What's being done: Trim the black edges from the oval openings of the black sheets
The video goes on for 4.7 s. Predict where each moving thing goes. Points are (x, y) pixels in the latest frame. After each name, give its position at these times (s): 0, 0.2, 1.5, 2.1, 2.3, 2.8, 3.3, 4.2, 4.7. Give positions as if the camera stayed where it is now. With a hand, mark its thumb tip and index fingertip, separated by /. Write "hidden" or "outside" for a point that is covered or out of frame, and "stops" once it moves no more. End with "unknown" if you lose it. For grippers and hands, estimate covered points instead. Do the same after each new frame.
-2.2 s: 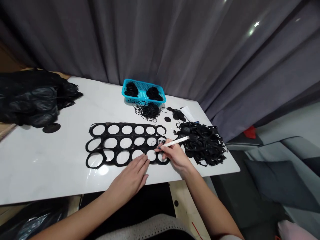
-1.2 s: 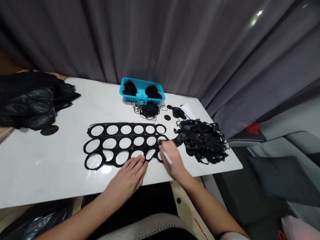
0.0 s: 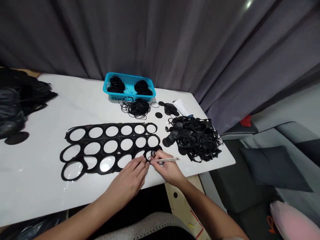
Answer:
white craft knife: (165, 160) (164, 161) (172, 124) (153, 143) (153, 142) (132, 181) (142, 170) (142, 138) (128, 130)
bunch of black rubber rings: (154, 155) (153, 155) (155, 124) (139, 149) (134, 156) (116, 183) (120, 171) (114, 148) (97, 134)
left hand: (142, 174)/(150, 165) (142, 174)/(150, 165) (130, 148)/(135, 142) (130, 165)/(137, 153) (130, 167)/(138, 152) (119, 187)/(137, 177) (125, 171)/(128, 171) (115, 142)/(120, 147) (99, 129)/(106, 135)
right hand: (152, 160)/(156, 164) (152, 162)/(155, 167) (159, 122)/(162, 122) (140, 147)/(143, 150) (140, 146)/(144, 148) (119, 220)/(130, 202) (127, 187)/(136, 181) (131, 144)/(139, 144) (114, 134)/(124, 135)

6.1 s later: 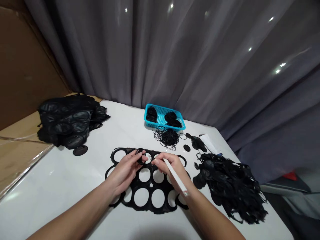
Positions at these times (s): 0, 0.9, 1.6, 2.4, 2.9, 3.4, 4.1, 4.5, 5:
black rubber sheet with oval holes: (149, 177) (149, 177) (150, 177) (151, 174) (149, 173) (146, 175) (142, 178) (141, 178) (141, 180)
white craft knife: (174, 175) (163, 153) (154, 115) (207, 225) (220, 226) (247, 182) (199, 157) (203, 155) (190, 161)
bunch of black rubber rings: (142, 157) (140, 154) (151, 114) (153, 111) stops
left hand: (145, 152)/(146, 152) (143, 151)/(143, 152) (131, 142)/(129, 141) (111, 194)/(107, 201) unknown
right hand: (151, 160)/(153, 165) (144, 154)/(155, 152) (150, 114)/(156, 113) (198, 205)/(204, 216) (201, 203)/(214, 214) (226, 166)/(214, 171) (188, 153)/(190, 157) (192, 150)/(193, 153) (179, 159)/(180, 161)

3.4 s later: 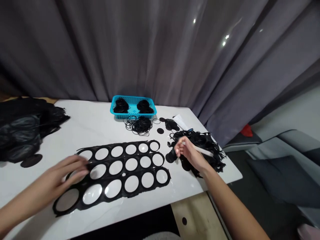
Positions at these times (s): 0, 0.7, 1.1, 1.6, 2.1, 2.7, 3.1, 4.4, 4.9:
white craft knife: (199, 149) (168, 139) (171, 137) (159, 145) (154, 145) (166, 130) (165, 130) (152, 132) (126, 149)
thin black rubber trimming: hidden hidden hidden hidden hidden (152, 136) (153, 137) (145, 131) hidden
right hand: (183, 141)/(177, 147) (157, 138)/(161, 141) (160, 135)/(163, 137) (148, 146)/(150, 147) (145, 149)/(147, 151) (157, 131)/(156, 134) (159, 130)/(160, 133) (150, 128)/(148, 131) (116, 157)/(118, 159)

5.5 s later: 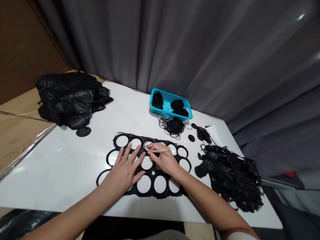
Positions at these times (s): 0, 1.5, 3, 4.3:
white craft knife: (158, 151) (142, 154) (131, 140) (186, 115)
black rubber loops: (148, 146) (132, 145) (117, 144) hidden
left hand: (144, 169)/(146, 154) (132, 167)/(131, 153) (123, 169)/(121, 155) (119, 162)/(118, 152)
right hand: (148, 153)/(148, 156) (139, 147)/(138, 149) (120, 147)/(120, 149) (176, 119)/(179, 120)

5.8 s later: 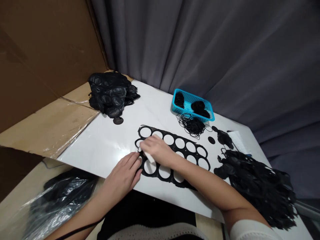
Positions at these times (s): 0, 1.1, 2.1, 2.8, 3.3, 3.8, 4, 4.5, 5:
white craft knife: (147, 155) (165, 151) (181, 152) (197, 138) (195, 156) (195, 156) (195, 157) (189, 175) (230, 142)
black rubber loops: hidden hidden (167, 151) (184, 135) (181, 153) (182, 153) (182, 153) (180, 154) (212, 139)
left hand: (141, 169)/(142, 162) (150, 169)/(153, 157) (161, 171)/(166, 159) (159, 170)/(165, 161) (173, 170)/(179, 160) (172, 172)/(178, 161) stops
right hand: (144, 146)/(143, 149) (156, 154)/(158, 158) (170, 155)/(171, 159) (188, 135)/(186, 139) (184, 157)/(184, 160) (183, 157)/(184, 161) (183, 158)/(184, 162) (180, 165)/(177, 167) (214, 136)/(219, 143)

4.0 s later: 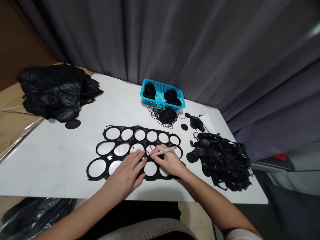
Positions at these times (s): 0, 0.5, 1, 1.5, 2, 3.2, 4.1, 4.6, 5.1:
white craft knife: (164, 151) (160, 171) (196, 129) (187, 141) (183, 145) (182, 163) (181, 175) (182, 174) (183, 162)
black rubber loops: (151, 151) (151, 151) (180, 130) (168, 145) (166, 149) (154, 159) (151, 163) (151, 161) (152, 157)
left hand: (143, 172)/(148, 159) (143, 171)/(149, 160) (143, 171)/(147, 159) (134, 158)/(138, 143) (153, 158)/(153, 160) (155, 157)/(153, 159) (154, 157)/(149, 160) (151, 156)/(148, 161) (150, 155)/(148, 160)
right hand: (152, 155)/(154, 159) (151, 163)/(148, 165) (182, 127)/(187, 133) (175, 140)/(178, 142) (171, 145)/(174, 148) (160, 156)/(160, 161) (159, 161)/(157, 165) (158, 160)/(157, 164) (159, 156)/(158, 160)

